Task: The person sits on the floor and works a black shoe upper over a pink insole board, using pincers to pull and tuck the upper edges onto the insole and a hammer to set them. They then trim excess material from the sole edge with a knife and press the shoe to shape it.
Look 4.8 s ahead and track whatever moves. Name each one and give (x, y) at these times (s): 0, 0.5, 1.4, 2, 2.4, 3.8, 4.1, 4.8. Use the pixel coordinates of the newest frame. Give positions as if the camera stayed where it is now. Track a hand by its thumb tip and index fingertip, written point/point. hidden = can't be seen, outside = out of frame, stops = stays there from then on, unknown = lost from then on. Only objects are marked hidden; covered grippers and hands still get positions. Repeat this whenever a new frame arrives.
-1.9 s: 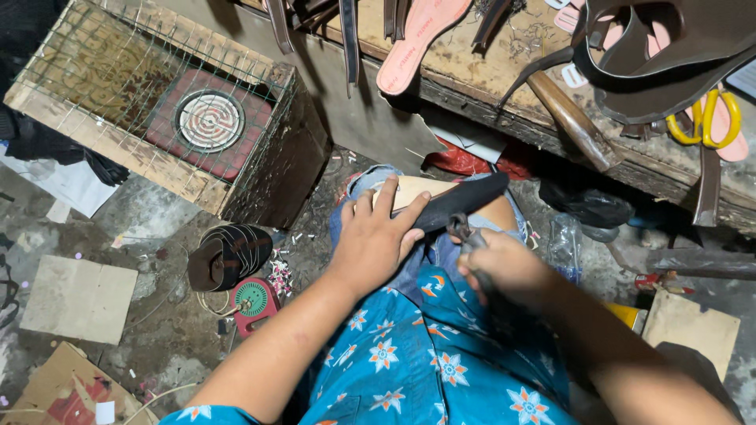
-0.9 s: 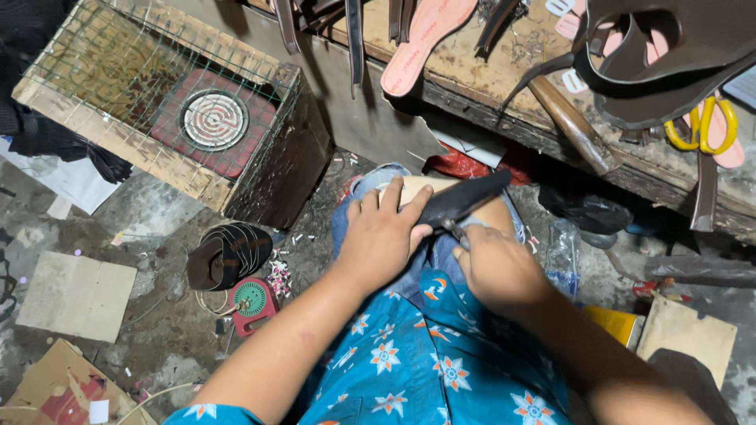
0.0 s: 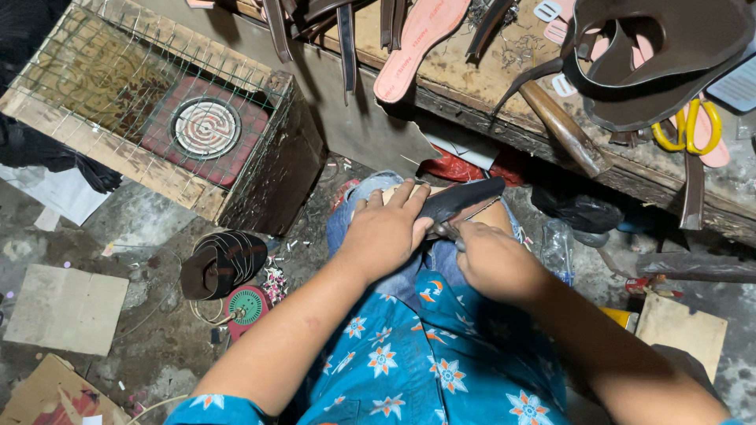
shoe with black upper and pink insole: (435, 205) (435, 207) (435, 205) (438, 201) (443, 203) (444, 206) (432, 207) (433, 226)
metal pincers: (458, 240) (466, 238) (457, 246) (465, 228) (473, 253) (502, 309) stops
hammer with wooden handle: (562, 128) (562, 128) (562, 128) (562, 128) (562, 128) (562, 128) (558, 121) (525, 255)
left hand: (427, 225)/(422, 187) (425, 233)/(420, 192) (433, 224)/(427, 187) (441, 211)/(438, 185) (448, 216)/(448, 183) (459, 234)/(445, 196) (429, 232)/(425, 190) (445, 235)/(458, 207)
right hand: (461, 256)/(464, 232) (477, 254)/(477, 221) (457, 256)/(443, 238) (465, 235)/(475, 227) (458, 249)/(447, 249) (510, 248)/(519, 218) (549, 156)/(574, 128) (499, 267)/(506, 269)

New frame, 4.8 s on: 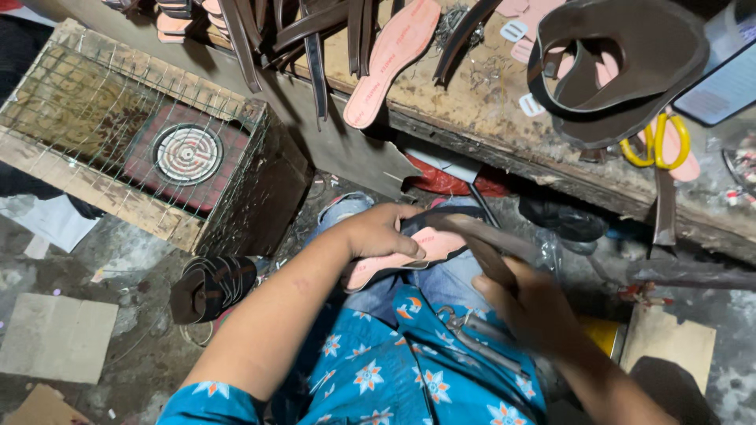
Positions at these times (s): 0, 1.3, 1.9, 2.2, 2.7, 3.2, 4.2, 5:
shoe with black upper and pink insole: (409, 248) (400, 242) (402, 241) (423, 242) (397, 192) (346, 259) (379, 230) (383, 228)
metal pincers: (480, 335) (480, 335) (480, 335) (480, 335) (480, 335) (480, 335) (482, 293) (405, 276)
hammer with wooden handle: (502, 274) (490, 258) (470, 238) (529, 147) (525, 152) stops
left hand: (420, 257)/(434, 228) (370, 284)/(351, 238) (370, 288)/(353, 240) (412, 279)/(398, 239) (386, 190)/(377, 161) (328, 268)/(316, 236) (365, 252)/(352, 212) (374, 278)/(368, 230)
right hand: (477, 287)/(486, 288) (469, 271)/(476, 264) (465, 245)/(479, 220) (516, 173)/(536, 135) (438, 249)/(446, 202) (383, 263)/(379, 243) (456, 324)/(453, 302) (407, 288)/(404, 257)

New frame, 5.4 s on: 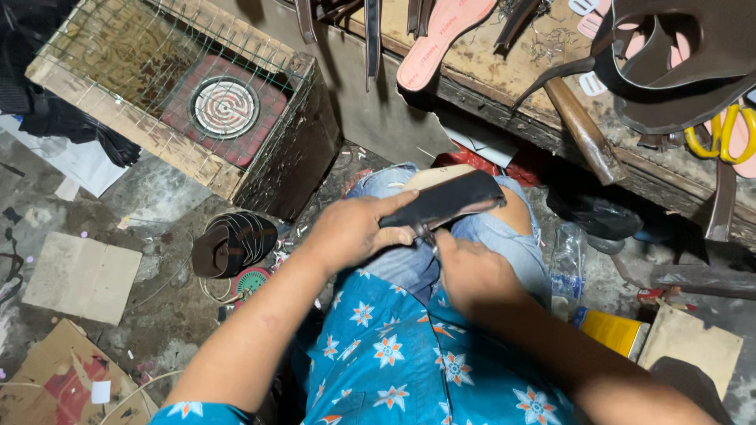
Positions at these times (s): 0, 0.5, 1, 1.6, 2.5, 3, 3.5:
shoe with black upper and pink insole: (431, 202) (432, 195) (433, 201) (437, 202) (442, 195) stops
metal pincers: (432, 242) (444, 228) (432, 239) (437, 238) (448, 227) stops
left hand: (412, 235)/(414, 193) (412, 219)/(420, 189) (413, 216)/(417, 193) (416, 222)/(429, 196) (426, 215)/(439, 188) stops
right hand: (443, 259)/(440, 234) (463, 246)/(449, 212) (455, 272)/(450, 252) (459, 253)/(455, 242) (465, 245)/(464, 238) (466, 243)/(465, 233) (467, 236)/(468, 228)

